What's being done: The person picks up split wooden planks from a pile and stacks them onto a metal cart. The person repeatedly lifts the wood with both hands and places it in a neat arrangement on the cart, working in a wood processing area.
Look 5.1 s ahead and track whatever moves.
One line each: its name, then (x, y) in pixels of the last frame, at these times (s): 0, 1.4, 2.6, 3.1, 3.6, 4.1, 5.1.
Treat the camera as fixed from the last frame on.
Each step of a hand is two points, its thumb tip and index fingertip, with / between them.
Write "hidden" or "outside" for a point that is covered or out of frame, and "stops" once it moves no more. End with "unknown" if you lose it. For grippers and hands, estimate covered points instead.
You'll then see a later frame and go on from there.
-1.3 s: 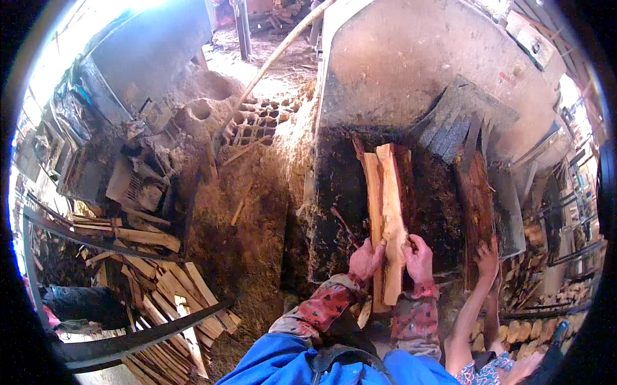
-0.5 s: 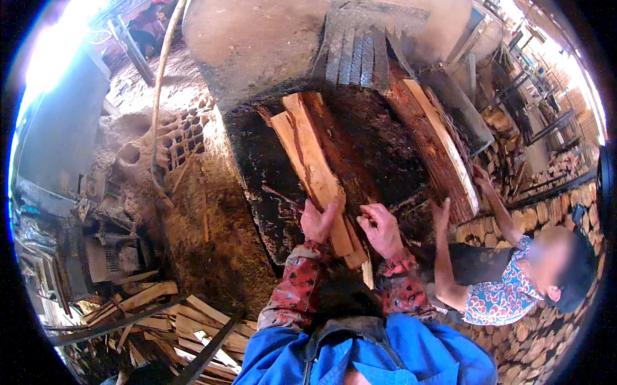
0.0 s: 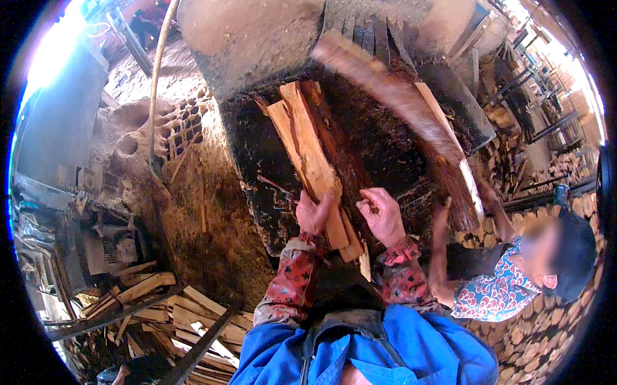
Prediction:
thick bundle of sawn planks with reddish bark edges: hidden (403, 107) (403, 107) (403, 107) (403, 107) (403, 107) (434, 166)
pale split slab with wavy bark edges: (313, 159) (310, 160) (309, 159) (310, 161) (307, 163) (314, 177) (319, 171)
flat tan slab with dark bark back: (451, 144) (379, 120) (390, 154) (334, 112) (332, 115) (322, 147) (326, 171)
narrow dark bark strip: hidden (334, 126) (334, 126) (334, 126) (337, 132) (334, 162) hidden
left hand: (329, 192)/(317, 192) (329, 190)/(320, 189) (330, 192)/(318, 192) (331, 189)/(319, 187) (328, 191)/(316, 189) (316, 186)/(311, 188) (307, 179)/(293, 184)
right hand: (361, 204)/(364, 191) (393, 162)/(405, 141) (418, 192)/(423, 186) (369, 164)/(371, 136) (368, 161)/(373, 130) (346, 202)/(360, 172) (473, 221)/(456, 207)

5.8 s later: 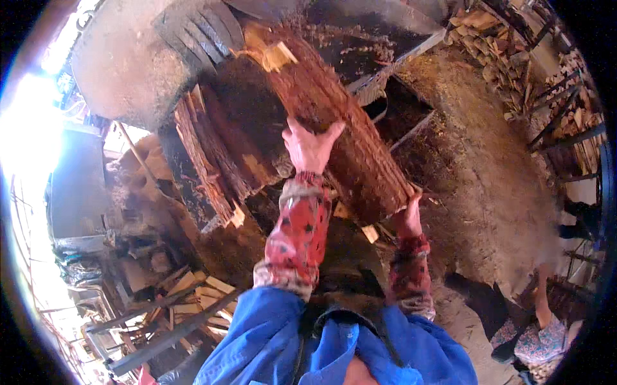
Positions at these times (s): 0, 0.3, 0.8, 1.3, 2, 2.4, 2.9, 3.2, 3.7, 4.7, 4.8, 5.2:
thick bundle of sawn planks with reddish bark edges: (339, 135) (340, 146) (349, 159) (358, 165) (368, 204) (360, 226) (387, 247) (387, 259) (396, 290) (470, 352) (470, 353) (457, 354)
long bark slab with a smooth pale face: hidden hidden (230, 162) (283, 159) hidden hidden hidden hidden hidden hidden hidden hidden
left hand: (342, 125)/(290, 116) (342, 147)/(293, 130) (225, 153)/(197, 143) (324, 172)/(355, 165) (358, 226)/(351, 200) (351, 245)/(350, 224) (338, 259)/(343, 244) (325, 267)/(331, 253) (339, 271)/(348, 258) (450, 318)/(452, 315) (448, 318)/(450, 316) (438, 318)/(441, 318)
right hand: (420, 192)/(397, 178) (399, 220)/(395, 200) (410, 229)/(403, 220) (422, 254)/(411, 243) (421, 288)/(412, 277) (419, 298)/(413, 286) (388, 275)/(393, 244) (380, 291)/(390, 253) (389, 321)/(402, 282) (437, 371)/(447, 346) (434, 375)/(447, 348) (421, 373)/(438, 353)

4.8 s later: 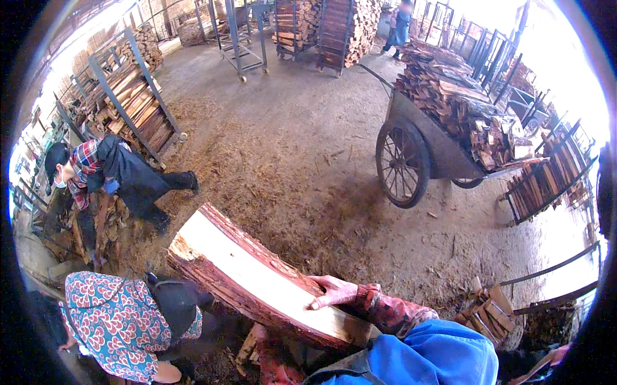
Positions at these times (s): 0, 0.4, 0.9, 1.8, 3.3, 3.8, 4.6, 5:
thick bundle of sawn planks with reddish bark edges: (267, 282) (275, 291) (310, 238) (365, 170) (437, 125) (448, 113) (476, 83) (477, 98)
long bark slab with a smooth pale face: hidden hidden hidden hidden hidden (427, 105) (459, 86) (465, 102)
left hand: (262, 302)/(270, 287) (272, 304)/(279, 290) (303, 270)/(308, 259) (354, 192)/(348, 185) (428, 124)/(427, 122) (435, 108)/(436, 107) (467, 71)/(469, 73) (466, 87)/(463, 91)
right hand: (313, 309)/(296, 282) (320, 319)/(307, 289) (386, 258)/(362, 237) (410, 185)/(394, 179) (457, 141)/(449, 144) (460, 126)/(456, 134) (489, 84)/(487, 91) (487, 91)/(488, 101)

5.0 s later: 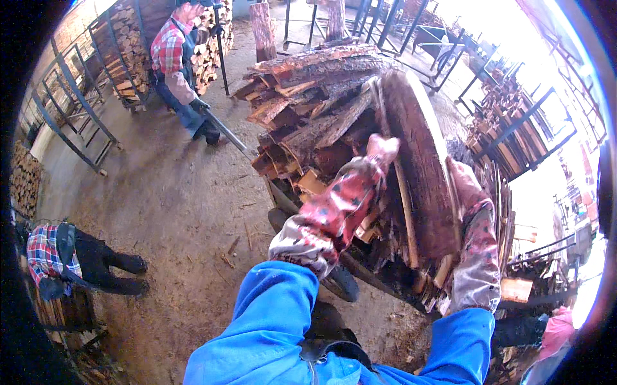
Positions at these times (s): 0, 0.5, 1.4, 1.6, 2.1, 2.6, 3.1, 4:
thick bundle of sawn planks with reddish bark edges: (422, 164) (409, 170) (412, 149) stops
long bark slab with a smooth pale face: (397, 183) (353, 200) (222, 178) (257, 162) (254, 144) (252, 131) (259, 131) (190, 113)
left hand: (396, 141)/(390, 151) (360, 158)/(357, 167) (205, 208)/(209, 185) (232, 196)/(238, 185) (235, 182)/(242, 174) (211, 168)/(216, 172) (213, 140)/(214, 149) (221, 162)/(228, 159)
right hand: (449, 158)/(445, 166) (433, 149)/(433, 164) (270, 233)/(277, 198) (238, 225)/(247, 209) (236, 173)/(239, 167) (231, 157)/(243, 155) (229, 150)/(240, 146) (205, 127)/(208, 116)

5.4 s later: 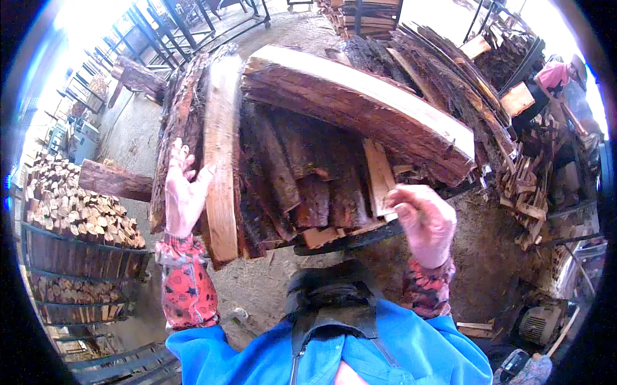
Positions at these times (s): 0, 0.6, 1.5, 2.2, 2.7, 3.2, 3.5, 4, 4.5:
thick bundle of sawn planks with reddish bark edges: (362, 108) (362, 108) (367, 108) (392, 141) (394, 162) (446, 209) (501, 235) (514, 288) (483, 321)
long bark slab with a smooth pale face: (222, 154) (244, 147) (244, 147) (244, 147) (244, 147) (244, 147) hidden hidden hidden
left hand: (207, 166)/(184, 143) (367, 155)/(373, 151) (378, 127)/(384, 130) (350, 138)/(372, 134) (369, 197)/(330, 145) unknown
right hand: (396, 206)/(400, 193) (472, 110)/(470, 104) (443, 101)/(444, 119) (443, 191)/(456, 166) (421, 220)/(450, 190) (401, 279)/(460, 243) (422, 297)/(484, 277) (461, 317)/(479, 317) (461, 322)/(452, 327)

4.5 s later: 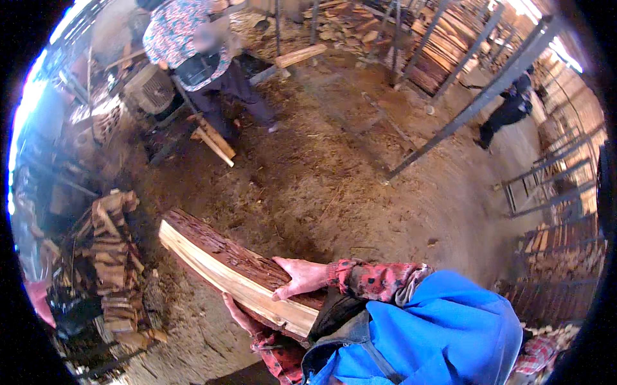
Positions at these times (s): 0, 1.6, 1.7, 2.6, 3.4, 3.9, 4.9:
thick bundle of sawn planks with reddish bark edges: (239, 274) (358, 133) (358, 133) (401, 131) (398, 123) stops
left hand: (225, 300)/(232, 283) (350, 144)/(354, 153) (350, 146)/(354, 155) (400, 133)/(394, 138) (371, 158)/(366, 153) (346, 154)/(339, 160) (275, 162)/(276, 168)
right hand: (276, 299)/(274, 265) (360, 176)/(355, 189) (361, 174)/(355, 189) (399, 166)/(401, 167) (382, 160)/(383, 160) (379, 153)/(381, 157) (330, 141)/(333, 142)

